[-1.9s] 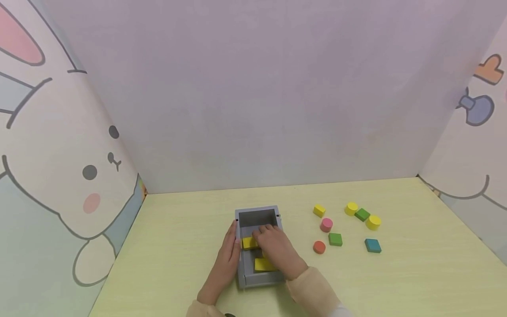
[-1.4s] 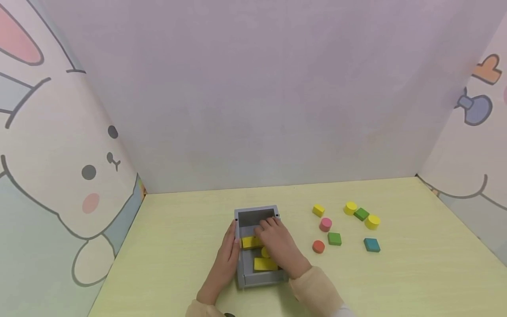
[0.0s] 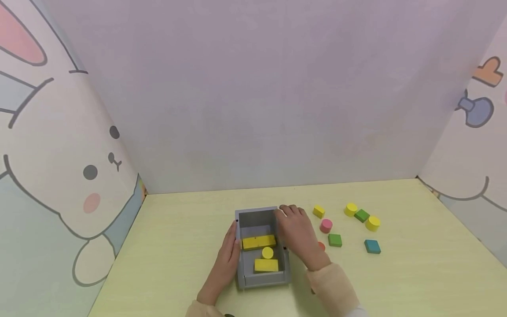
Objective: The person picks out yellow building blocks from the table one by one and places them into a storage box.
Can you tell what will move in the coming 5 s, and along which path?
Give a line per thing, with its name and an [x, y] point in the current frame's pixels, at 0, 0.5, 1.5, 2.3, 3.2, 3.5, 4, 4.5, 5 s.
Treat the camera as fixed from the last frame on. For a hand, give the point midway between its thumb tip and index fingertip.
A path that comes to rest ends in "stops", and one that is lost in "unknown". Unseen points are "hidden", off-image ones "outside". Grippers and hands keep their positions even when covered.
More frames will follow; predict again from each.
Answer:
right hand: [282, 216] [292, 212] [306, 211] [315, 207] stops

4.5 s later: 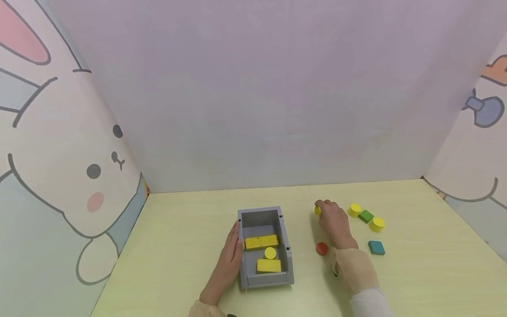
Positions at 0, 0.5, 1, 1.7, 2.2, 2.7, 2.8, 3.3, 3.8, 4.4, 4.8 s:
small yellow rectangular block: [318, 210] [316, 210] [314, 211] [308, 212] [302, 215] [297, 217] [295, 217] [283, 223] [272, 231] [260, 244] [255, 250]
right hand: [324, 208] [322, 207] [319, 209] [315, 211] [309, 213] [304, 215] [302, 216] [290, 222] [278, 230] [266, 242] [263, 248]

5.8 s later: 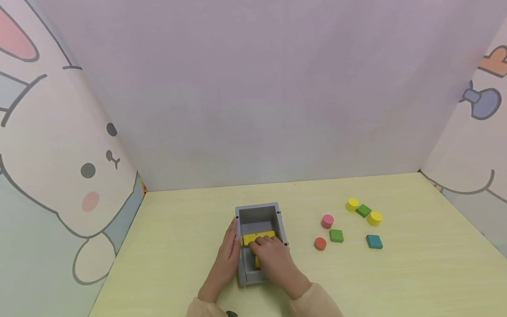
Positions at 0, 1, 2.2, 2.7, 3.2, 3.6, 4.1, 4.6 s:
right hand: [261, 248] [260, 247] [276, 227] [294, 219] [312, 215] [323, 215] [336, 214] [349, 213]

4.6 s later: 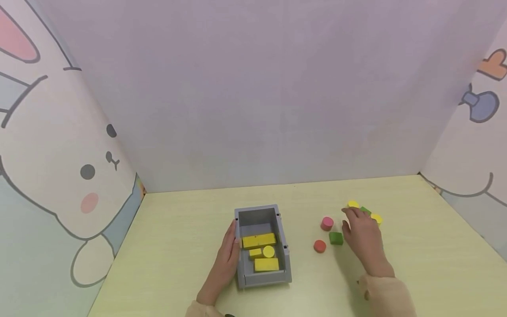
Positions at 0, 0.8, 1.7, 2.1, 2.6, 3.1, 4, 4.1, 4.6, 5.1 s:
yellow cylinder block: [377, 219] hidden [372, 221] [372, 221] [371, 222] [372, 222] [362, 219] [359, 218] [348, 217] [333, 218]
right hand: [348, 215] [368, 215] [374, 218] [375, 219] [376, 219] [375, 220] [365, 215] [364, 214] [353, 214] [337, 216]

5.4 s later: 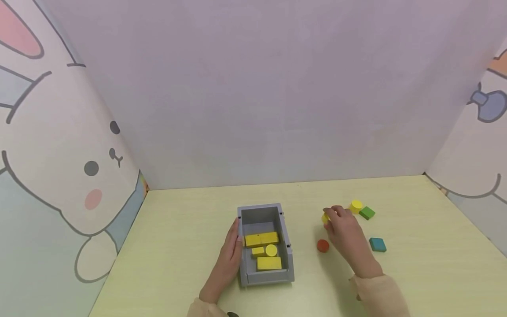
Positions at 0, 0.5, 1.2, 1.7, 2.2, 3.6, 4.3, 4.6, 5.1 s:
yellow cylinder block: [326, 219] [308, 216] [287, 215] [275, 217] [268, 220] hidden hidden [268, 227] [268, 227]
right hand: [330, 216] [314, 213] [292, 213] [280, 215] [273, 219] [271, 223] [270, 222] [271, 221] [282, 217]

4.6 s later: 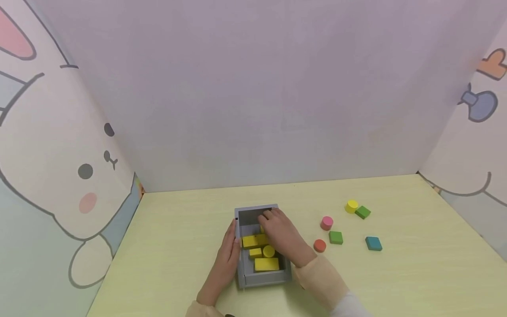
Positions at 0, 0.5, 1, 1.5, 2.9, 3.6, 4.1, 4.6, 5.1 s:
right hand: [268, 222] [279, 217] [290, 214] [308, 209] [339, 209] [349, 205] [353, 204] stops

